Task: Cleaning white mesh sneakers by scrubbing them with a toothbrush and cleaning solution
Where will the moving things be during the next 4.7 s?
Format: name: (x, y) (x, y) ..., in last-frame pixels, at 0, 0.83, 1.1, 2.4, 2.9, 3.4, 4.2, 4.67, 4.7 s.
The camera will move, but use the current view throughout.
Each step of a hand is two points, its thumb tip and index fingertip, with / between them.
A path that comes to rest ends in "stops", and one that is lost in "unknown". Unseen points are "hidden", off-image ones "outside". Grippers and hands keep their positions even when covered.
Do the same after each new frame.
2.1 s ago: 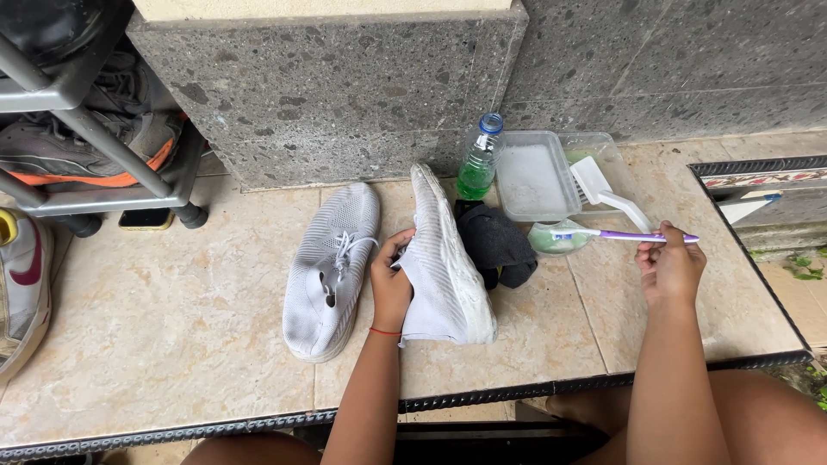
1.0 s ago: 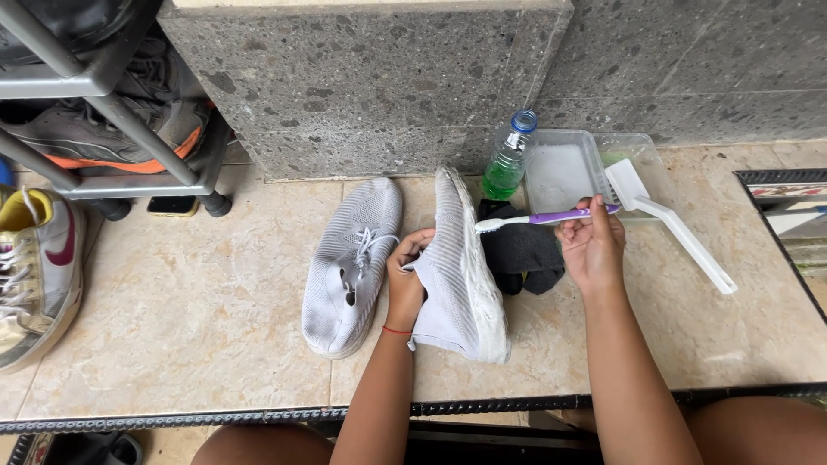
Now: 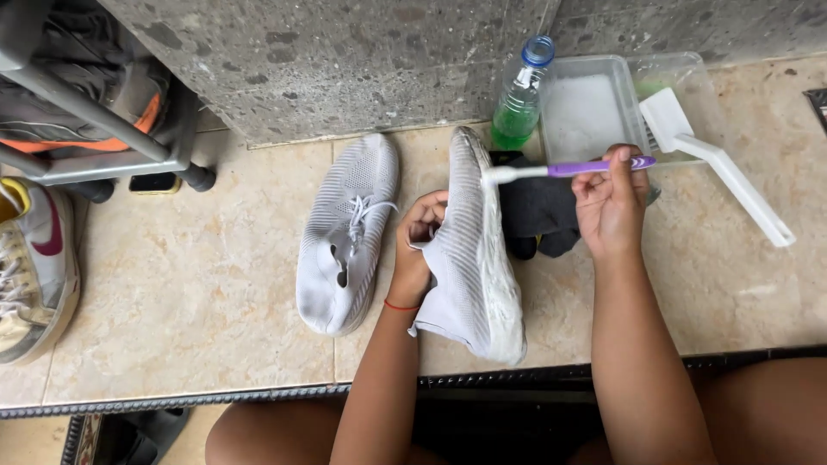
purple and white toothbrush: (569, 169) (571, 182) (570, 169) (550, 192) (555, 170) (566, 184) (564, 185) (566, 173) (563, 170)
left hand: (459, 230)/(449, 192) (464, 232)/(448, 194) (462, 232)/(447, 195) (446, 219)/(429, 190) (449, 224)/(436, 195) (458, 231)/(448, 200) (463, 234)/(456, 201) stops
right hand: (625, 150)/(613, 160) (621, 150)/(606, 167) (624, 150)/(609, 163) (593, 159)/(585, 170) (604, 154)/(590, 167) (615, 155)/(600, 171) (613, 152)/(597, 170) stops

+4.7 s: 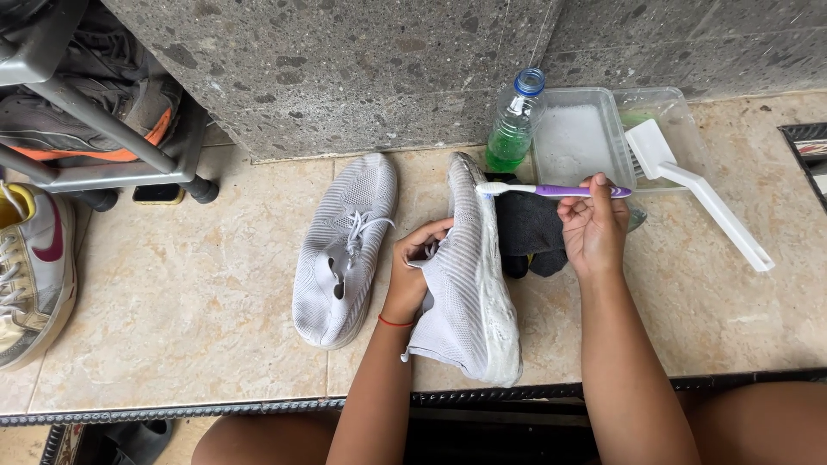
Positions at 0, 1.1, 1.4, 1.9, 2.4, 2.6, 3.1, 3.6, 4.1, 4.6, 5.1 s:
purple and white toothbrush: (554, 191) (558, 198) (554, 213) (548, 219) (548, 215) (547, 226) (542, 222) (549, 218) (547, 232) (541, 245) (539, 231)
left hand: (460, 253)/(455, 220) (458, 250)/(453, 217) (454, 245)/(443, 220) (447, 244)/(439, 224) stops
right hand: (600, 174)/(584, 187) (600, 174)/(592, 189) (596, 178)/(582, 196) (591, 184)/(576, 199) (590, 183)/(577, 197) (583, 187)/(571, 201) (579, 186)/(568, 199) (590, 184)/(580, 198) (579, 194)/(570, 206) (566, 205)/(561, 219) (572, 198)/(563, 208)

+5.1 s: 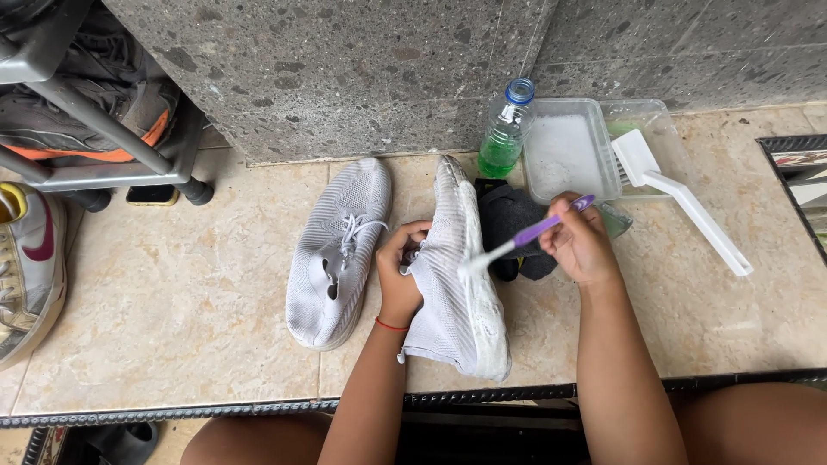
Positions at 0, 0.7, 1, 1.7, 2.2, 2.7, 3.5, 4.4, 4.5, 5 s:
purple and white toothbrush: (530, 235) (535, 230) (539, 231) (542, 228) (537, 235) (535, 242) (535, 238) (546, 227) (544, 234) (541, 235)
right hand: (561, 202)/(553, 213) (564, 205)/(555, 215) (575, 203)/(565, 212) (575, 201)/(566, 211) (564, 205)/(559, 214) (561, 207)/(552, 219) (561, 203)/(552, 214) (579, 195)/(572, 207) (575, 197)/(569, 210) (572, 199)/(565, 212)

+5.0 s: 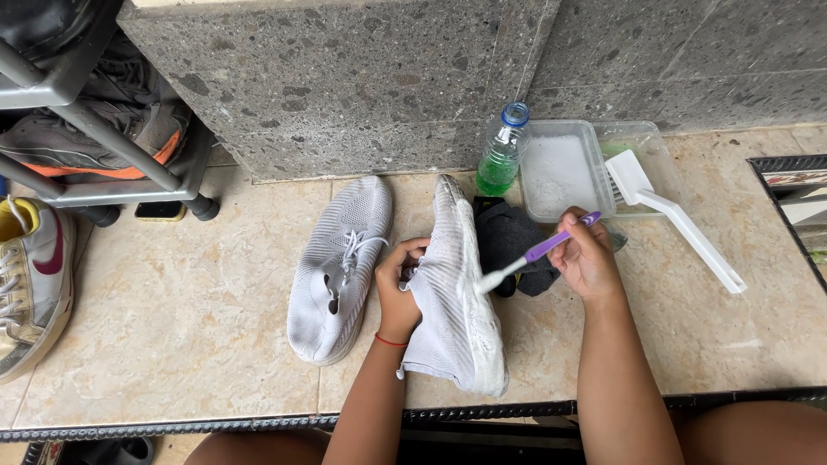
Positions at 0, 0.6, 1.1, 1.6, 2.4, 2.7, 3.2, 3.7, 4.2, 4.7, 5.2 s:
purple and white toothbrush: (539, 251) (531, 245) (529, 244) (529, 243) (528, 261) (529, 244) (521, 267) (527, 252) (525, 252) (526, 267) (522, 278)
right hand: (569, 216)/(562, 229) (565, 216)/(556, 226) (562, 216)/(553, 225) (559, 216)/(552, 225) (551, 226)/(545, 238) (556, 216)/(549, 224) (537, 232)/(535, 242) (553, 219)/(549, 229) (554, 219)/(549, 228) (549, 220)/(544, 235) (543, 231)/(540, 244)

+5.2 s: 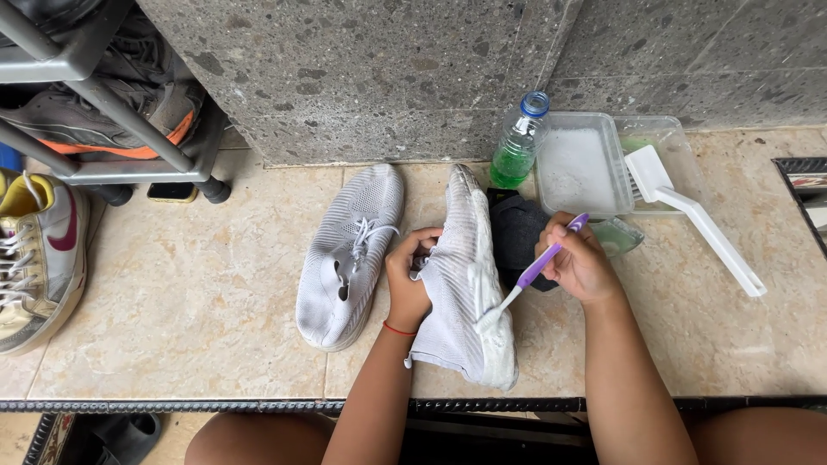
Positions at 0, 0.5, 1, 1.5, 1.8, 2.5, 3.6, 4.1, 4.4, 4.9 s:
purple and white toothbrush: (532, 273) (536, 244) (537, 256) (533, 258) (531, 256) (544, 253) (548, 270) (552, 258) (546, 258) (549, 252)
right hand: (556, 225)/(553, 239) (567, 209)/(563, 221) (561, 214)/(557, 228) (559, 221)/(552, 232) (558, 217)/(551, 230) (551, 233)/(562, 236) (546, 272)/(519, 274) (544, 266)/(531, 268) (531, 270)/(522, 264) (526, 266)/(532, 258)

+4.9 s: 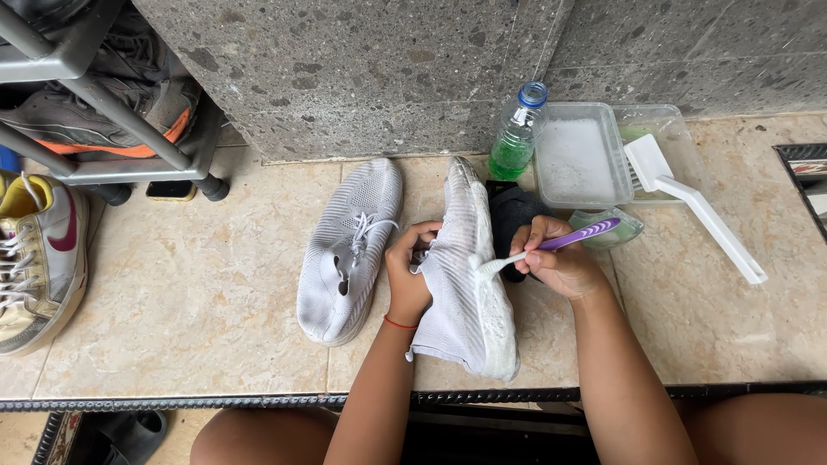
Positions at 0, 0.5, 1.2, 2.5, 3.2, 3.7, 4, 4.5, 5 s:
purple and white toothbrush: (549, 245) (552, 250) (561, 240) (548, 246) (538, 233) (543, 231) (541, 227) (543, 219) (549, 221)
right hand: (526, 259)/(532, 252) (528, 266)/(534, 258) (574, 209)/(556, 235) (550, 215)/(551, 237) (562, 203)/(539, 225) (571, 200)/(542, 224) (572, 201)/(535, 219) (578, 199)/(540, 210) (579, 195)/(547, 215)

